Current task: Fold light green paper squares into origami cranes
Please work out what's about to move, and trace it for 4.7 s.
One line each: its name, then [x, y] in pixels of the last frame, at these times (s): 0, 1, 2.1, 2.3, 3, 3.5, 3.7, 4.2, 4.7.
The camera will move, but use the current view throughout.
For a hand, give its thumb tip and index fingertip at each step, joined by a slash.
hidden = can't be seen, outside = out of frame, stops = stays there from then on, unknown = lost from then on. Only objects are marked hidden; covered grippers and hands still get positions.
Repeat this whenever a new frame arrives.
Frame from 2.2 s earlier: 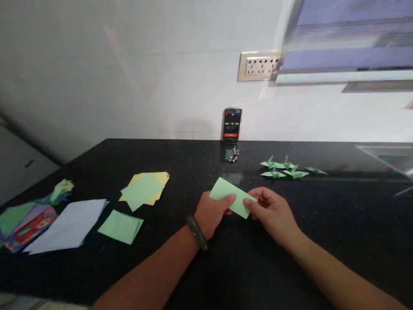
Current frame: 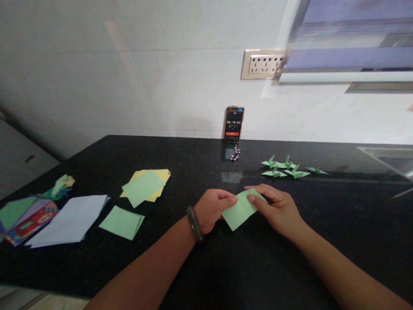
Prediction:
light green folded origami paper: [243, 208] [234, 211] [235, 210] [236, 211] [236, 206] stops
left hand: [243, 199]/[241, 204] [240, 195]/[238, 204] [240, 195]/[238, 200] [242, 199]/[238, 202] [238, 189]/[236, 198] [241, 197]/[241, 198] [238, 195]/[240, 198] [238, 193]/[239, 196] [238, 193]/[239, 194]
right hand: [250, 197]/[243, 193] [255, 213]/[237, 209] [243, 204]/[250, 213] [242, 205]/[248, 212] [245, 203]/[251, 206] [246, 198]/[249, 199] [247, 196]/[243, 187] [246, 199]/[239, 189] [246, 199]/[239, 189]

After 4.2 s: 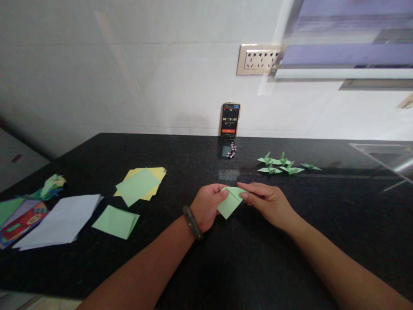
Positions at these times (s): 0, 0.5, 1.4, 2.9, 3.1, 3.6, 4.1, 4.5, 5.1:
light green folded origami paper: [230, 201] [230, 201] [227, 204] [227, 202] [227, 197] [233, 181] [239, 194] [239, 196] [235, 200]
left hand: [233, 190]/[234, 192] [233, 190]/[234, 191] [233, 189]/[230, 194] [228, 185]/[228, 194] [228, 183]/[228, 192] [235, 188]/[236, 196] [241, 197]/[238, 201] [235, 191]/[237, 195] [233, 190]/[236, 194]
right hand: [242, 196]/[235, 186] [242, 196]/[234, 186] [240, 200]/[230, 190] [249, 198]/[248, 206] [245, 189]/[240, 188] [243, 207]/[235, 202] [242, 192]/[245, 193] [243, 195]/[240, 187] [246, 193]/[238, 187]

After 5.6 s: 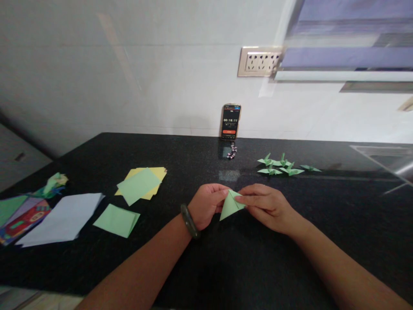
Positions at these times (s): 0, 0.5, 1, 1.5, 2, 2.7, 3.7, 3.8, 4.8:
light green folded origami paper: [232, 204] [232, 205] [229, 209] [235, 210] [237, 216] [233, 206] [247, 206] [245, 200] [235, 185]
left hand: [233, 192]/[234, 194] [231, 194]/[233, 195] [235, 193]/[230, 198] [238, 199]/[237, 202] [240, 200]/[239, 206] [233, 191]/[230, 197] [246, 211]/[243, 213] [244, 204]/[241, 210] [234, 192]/[234, 202]
right hand: [249, 204]/[233, 201] [249, 207]/[232, 203] [248, 213]/[230, 209] [237, 202]/[240, 211] [240, 206]/[244, 214] [252, 190]/[252, 196] [248, 186]/[249, 195] [247, 187]/[245, 195] [243, 195]/[247, 200]

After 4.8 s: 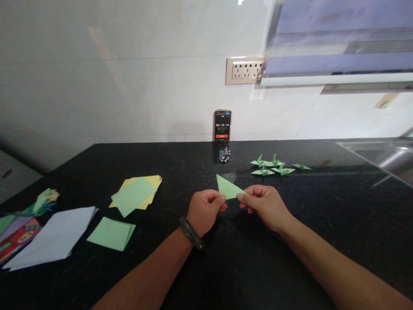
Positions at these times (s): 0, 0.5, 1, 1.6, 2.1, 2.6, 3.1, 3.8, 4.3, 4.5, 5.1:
light green folded origami paper: [228, 189] [227, 186] [237, 194] [233, 205] [234, 205] [233, 205] [233, 205] [232, 204] [233, 204] [233, 205] [232, 198]
right hand: [236, 198]/[240, 203] [237, 196]/[237, 190] [244, 186]/[238, 187] [237, 200]/[232, 198] [236, 201]/[236, 201] [236, 200]/[235, 202] [236, 200]/[235, 202] [236, 200]/[235, 203] [236, 198]/[236, 203] [235, 199]/[235, 203] [237, 194]/[234, 201]

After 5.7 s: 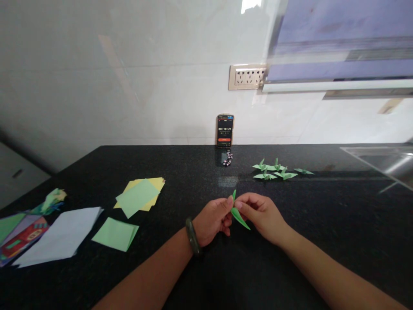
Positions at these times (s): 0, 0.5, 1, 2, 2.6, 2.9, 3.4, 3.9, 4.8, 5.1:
light green folded origami paper: [237, 214] [233, 209] [233, 208] [232, 204] [243, 208] [243, 209] [236, 216] [234, 206] [234, 207] [234, 210]
left hand: [231, 196]/[236, 212] [228, 193]/[236, 207] [231, 194]/[237, 207] [235, 198]/[235, 209] [238, 204]/[238, 217] [235, 199]/[243, 217] [232, 203]/[240, 208] [232, 198]/[235, 201] [233, 200]/[235, 200] [234, 201]/[235, 201]
right hand: [235, 204]/[236, 209] [233, 212]/[234, 208] [239, 206]/[236, 212] [237, 211]/[233, 207] [239, 209]/[239, 208] [242, 206]/[239, 209] [242, 208]/[233, 211] [242, 194]/[239, 198] [236, 204]/[238, 206] [238, 202]/[237, 207]

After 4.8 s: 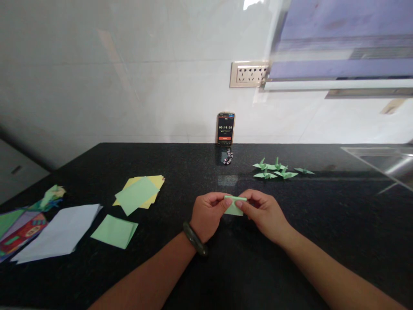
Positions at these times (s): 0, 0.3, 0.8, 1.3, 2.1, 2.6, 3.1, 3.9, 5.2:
light green folded origami paper: [234, 206] [234, 208] [233, 212] [237, 209] [239, 221] [252, 199] [240, 210] [230, 192] [230, 202]
left hand: [233, 199]/[235, 199] [234, 200]/[235, 200] [231, 198]/[234, 208] [236, 203]/[235, 206] [239, 210]/[236, 217] [243, 211]/[238, 198] [247, 214]/[242, 216] [231, 195]/[231, 202] [232, 197]/[231, 196]
right hand: [236, 202]/[238, 204] [238, 200]/[237, 206] [237, 201]/[237, 207] [236, 203]/[237, 206] [235, 207]/[236, 212] [254, 184]/[255, 191] [241, 195]/[243, 202] [241, 198]/[244, 185] [237, 199]/[241, 201]

